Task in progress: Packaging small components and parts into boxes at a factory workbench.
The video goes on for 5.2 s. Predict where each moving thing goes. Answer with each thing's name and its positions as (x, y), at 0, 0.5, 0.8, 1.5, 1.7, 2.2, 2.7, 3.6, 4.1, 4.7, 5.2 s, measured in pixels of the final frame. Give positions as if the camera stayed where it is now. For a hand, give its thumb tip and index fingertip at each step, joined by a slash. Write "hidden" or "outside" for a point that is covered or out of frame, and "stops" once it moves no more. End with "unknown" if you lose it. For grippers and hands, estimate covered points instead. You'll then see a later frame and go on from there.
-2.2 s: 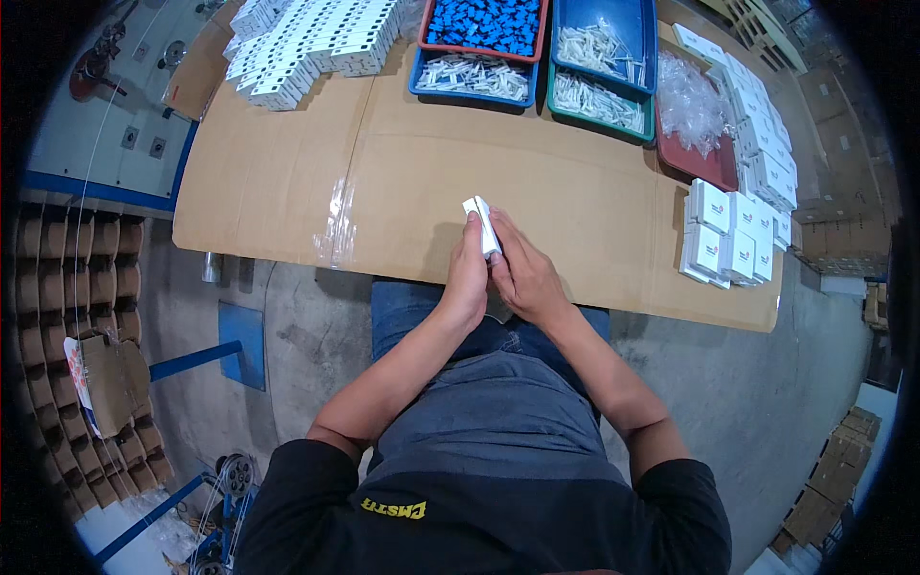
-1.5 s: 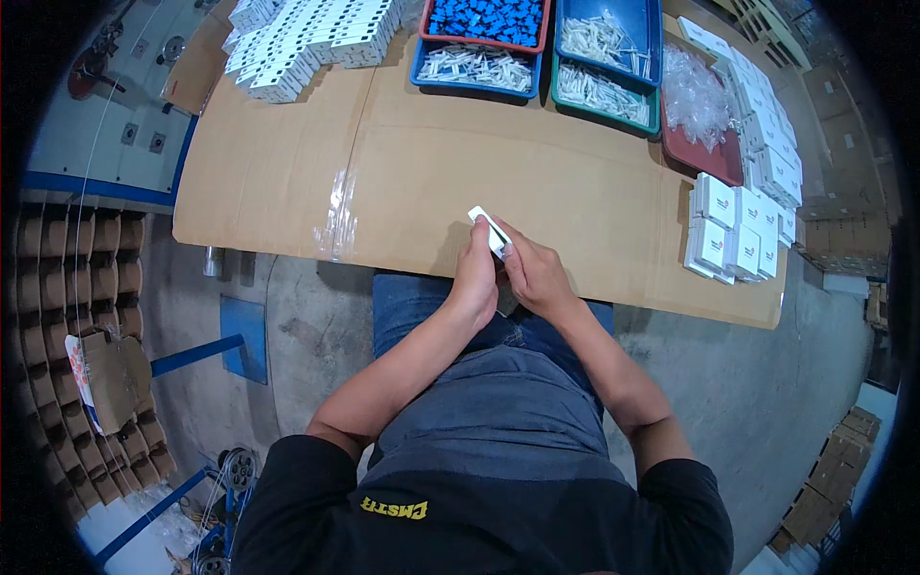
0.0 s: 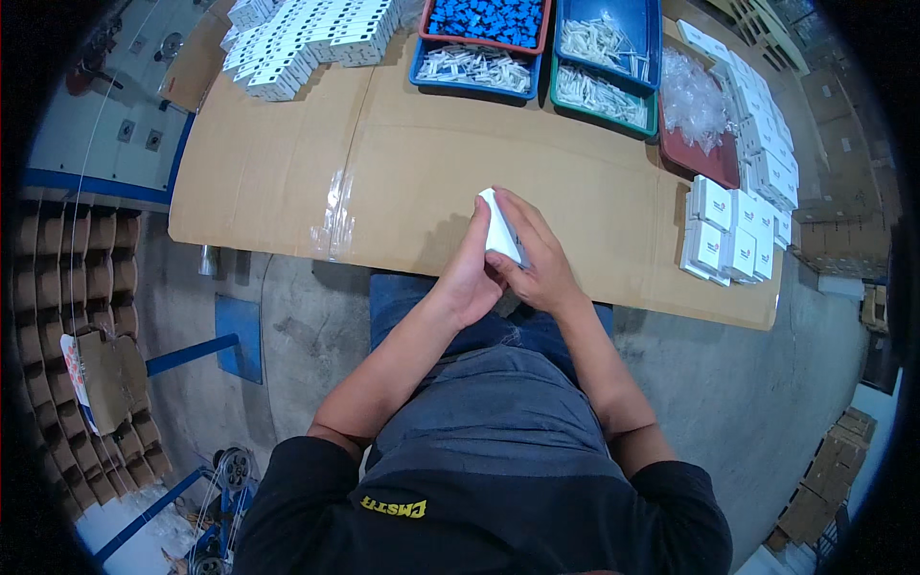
white square plastic case base: (497, 231) (490, 234) (491, 235) (493, 232) (495, 232) (494, 236) (502, 231) (510, 228) (481, 227) (480, 224) (472, 218)
white square plastic lid with logo: (506, 227) (500, 227) (501, 228) (506, 231) (507, 231) (506, 226) (513, 227) (521, 225) (490, 211) (489, 212) (480, 208)
left hand: (479, 201)/(517, 207) (475, 204)/(513, 210) (481, 206)/(515, 210) (481, 204)/(512, 209) (483, 203)/(515, 211) (480, 208)/(512, 208) (500, 219)/(498, 190) (529, 242)/(497, 179) (441, 190)/(491, 194) (444, 192)/(483, 207) (435, 185)/(484, 202)
right hand: (486, 257)/(499, 194) (491, 249)/(500, 199) (502, 242)/(497, 202) (491, 255)/(502, 198) (488, 255)/(500, 199) (503, 243)/(507, 200) (520, 248)/(518, 190) (539, 242)/(520, 188) (494, 261)/(509, 199) (503, 247)/(505, 208) (500, 247)/(504, 213)

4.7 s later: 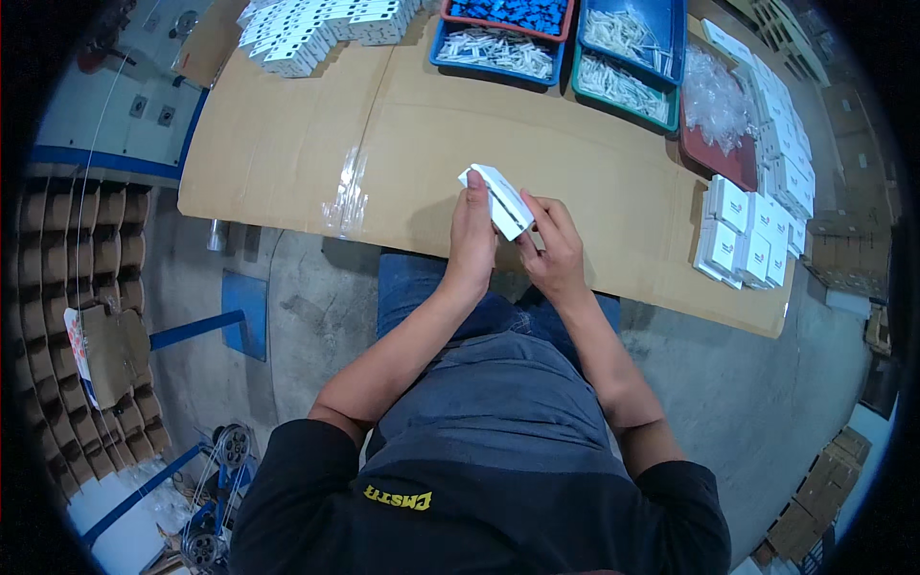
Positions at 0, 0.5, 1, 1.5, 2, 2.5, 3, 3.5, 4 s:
white square plastic case base: (496, 207) (489, 201) (491, 210) (494, 200) (499, 205) (502, 213) (503, 215) (535, 217) (517, 220)
white square plastic lid with logo: (506, 196) (497, 191) (497, 197) (504, 191) (507, 201) (510, 207) (510, 203) (543, 216) (529, 217)
left hand: (462, 172)/(500, 191) (453, 165)/(501, 186) (459, 178)/(521, 198) (461, 177)/(517, 189) (483, 184)/(516, 197) (484, 191)/(519, 201) (475, 182)/(518, 191) (537, 256)/(526, 171) (497, 185)/(538, 198)
right hand: (518, 233)/(523, 193) (515, 232)/(521, 198) (513, 229)/(518, 195) (507, 235)/(512, 201) (509, 234)/(515, 191) (513, 232)/(517, 198) (523, 226)/(519, 197) (542, 198)/(539, 176) (503, 248)/(518, 183)

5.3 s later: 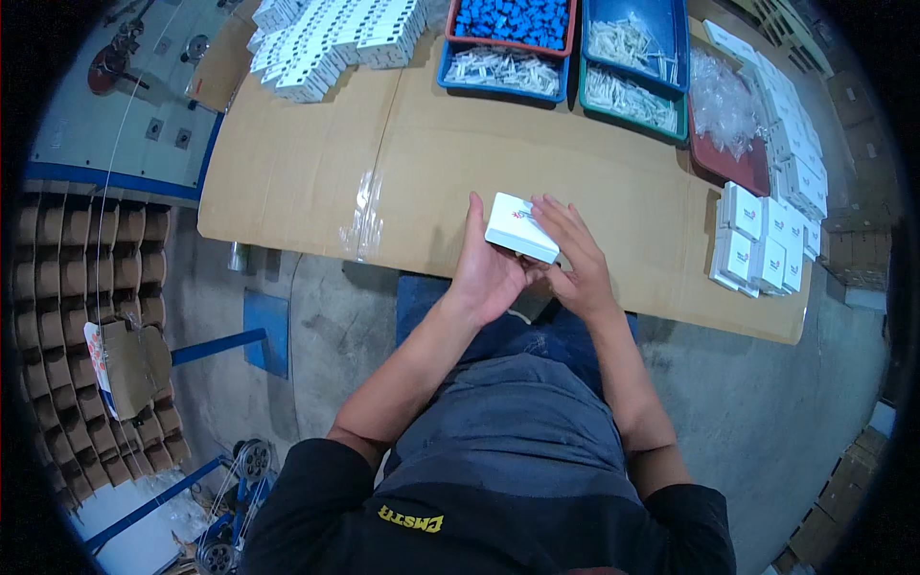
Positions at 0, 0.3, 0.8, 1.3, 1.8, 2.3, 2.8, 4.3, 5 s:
left hand: (473, 196)/(536, 205) (508, 209)/(531, 209) (481, 206)/(515, 212) (485, 206)/(516, 208) (504, 210)/(525, 193) (495, 204)/(541, 211) (505, 210)/(538, 217) (513, 213)/(546, 218) (515, 216)/(543, 218)
right hand: (538, 258)/(535, 213) (535, 252)/(534, 211) (526, 255)/(525, 218) (526, 253)/(521, 216) (532, 243)/(541, 196) (511, 265)/(529, 200) (521, 255)/(528, 208) (516, 248)/(533, 202) (527, 241)/(529, 207)

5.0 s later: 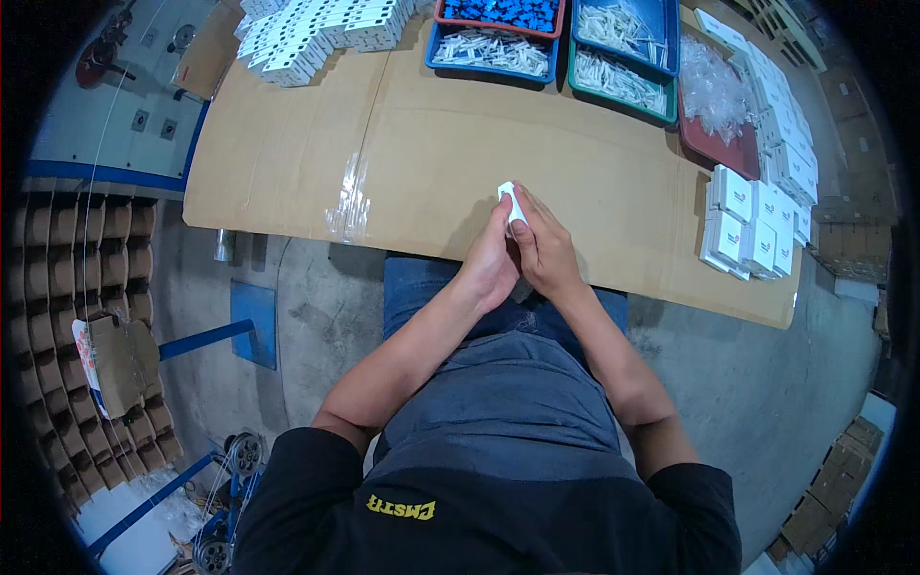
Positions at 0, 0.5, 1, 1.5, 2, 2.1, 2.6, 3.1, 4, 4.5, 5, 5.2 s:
white square plastic case base: (510, 208) (497, 209) (495, 203) (497, 204) (493, 208) (495, 207) (515, 212) (528, 242) (514, 234) (507, 193) (516, 173) (520, 180)
white square plastic lid with logo: (517, 204) (509, 202) (504, 197) (506, 201) (501, 203) (503, 202) (526, 210) (541, 237) (519, 229) (514, 176) (529, 163) (529, 172)
left hand: (502, 195)/(531, 198) (476, 179)/(511, 188) (475, 179)/(509, 192) (481, 182)/(515, 195) (478, 187)/(510, 198) (478, 186)/(511, 197) (527, 234)/(499, 166) (483, 201)/(538, 216) (499, 226)/(513, 197) (456, 154)/(525, 161) (472, 123)/(541, 142) (499, 133)/(533, 152)
right hand: (515, 220)/(517, 186) (532, 230)/(528, 190) (513, 249)/(511, 206) (511, 235)/(512, 194) (510, 234)/(508, 198) (510, 233)/(509, 198) (552, 198)/(540, 187) (526, 257)/(534, 199) (523, 279)/(532, 213) (562, 237)/(564, 176) (545, 210)/(548, 170) (548, 200)/(547, 176)

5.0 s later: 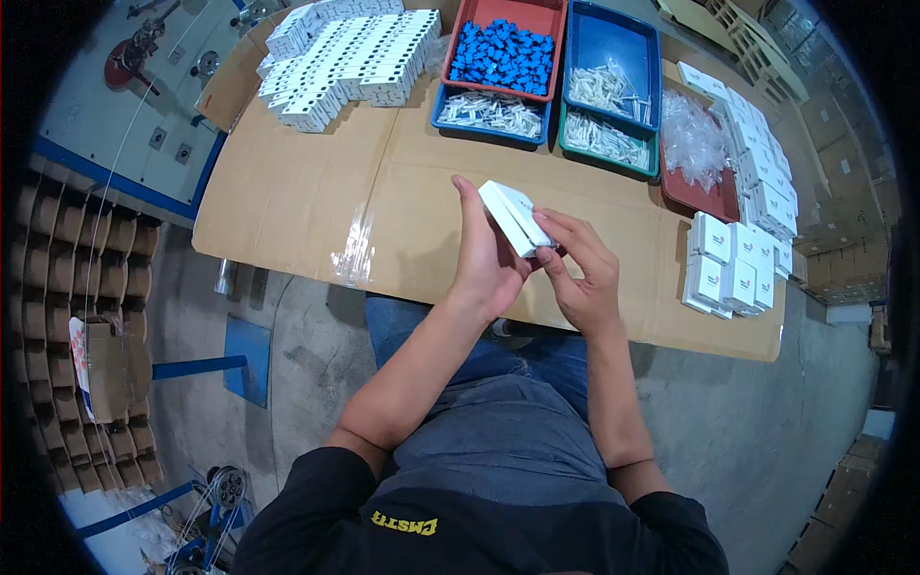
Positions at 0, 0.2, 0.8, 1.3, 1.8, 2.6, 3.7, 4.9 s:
white square plastic case base: (509, 224) (512, 231) (569, 96) (518, 167) (516, 226) (531, 253) (501, 245) (523, 231)
white square plastic lid with logo: (520, 216) (520, 223) (578, 78) (533, 160) (524, 226) (542, 253) (508, 228) (514, 232)
left hand: (472, 179)/(532, 197) (495, 189)/(524, 206) (505, 28)/(574, 48) (500, 134)/(524, 124) (520, 219)/(517, 188) (541, 282)/(529, 213) (462, 209)/(507, 214) (518, 272)/(501, 194)
right hand: (534, 257)/(536, 221) (537, 249)/(536, 227) (412, 326)/(382, 356) (510, 255)/(496, 263) (520, 258)/(529, 197) (550, 253)/(538, 218) (519, 263)/(523, 219) (511, 267)/(537, 200)

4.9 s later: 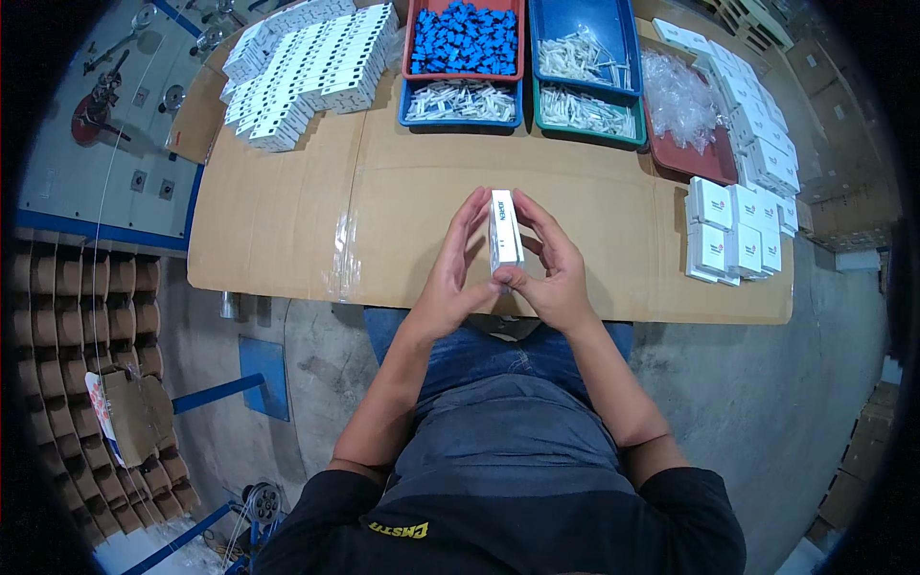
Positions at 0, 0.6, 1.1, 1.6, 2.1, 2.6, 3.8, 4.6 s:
white square plastic case base: (505, 231) (498, 250) (508, 263) (504, 264) (500, 263) (472, 262) (502, 261) (488, 259)
white square plastic lid with logo: (494, 234) (486, 248) (495, 262) (486, 264) (495, 251) (482, 250) (553, 224) (555, 239)
left hand: (503, 277)/(478, 194) (502, 259)/(486, 213) (513, 280)/(496, 221) (509, 309)/(492, 221) (520, 304)/(487, 216) (425, 222)/(495, 230) (456, 233)/(517, 237) (482, 279)/(456, 227)
right hand: (494, 273)/(516, 195) (506, 290)/(501, 214) (513, 290)/(502, 230) (524, 295)/(506, 238) (532, 272)/(524, 227) (519, 285)/(532, 260) (553, 230)/(540, 202) (563, 238)/(569, 209)

